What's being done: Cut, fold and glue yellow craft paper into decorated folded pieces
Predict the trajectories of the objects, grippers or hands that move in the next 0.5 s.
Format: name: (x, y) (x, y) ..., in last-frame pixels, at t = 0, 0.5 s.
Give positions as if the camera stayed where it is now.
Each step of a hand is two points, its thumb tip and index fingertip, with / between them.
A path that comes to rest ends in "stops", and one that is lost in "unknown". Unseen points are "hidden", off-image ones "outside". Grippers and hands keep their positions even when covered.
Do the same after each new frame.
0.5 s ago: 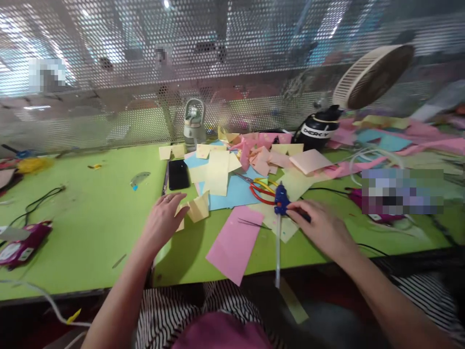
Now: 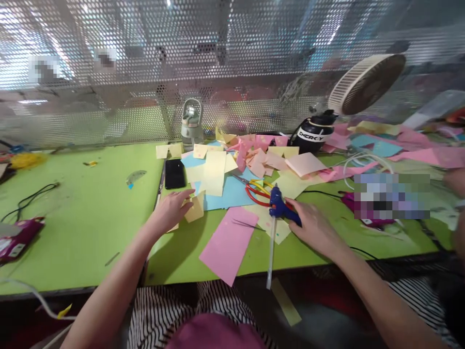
left hand: (190, 202)/(195, 192) (184, 185)/(190, 190)
right hand: (291, 218)/(283, 201) (263, 218)/(257, 212)

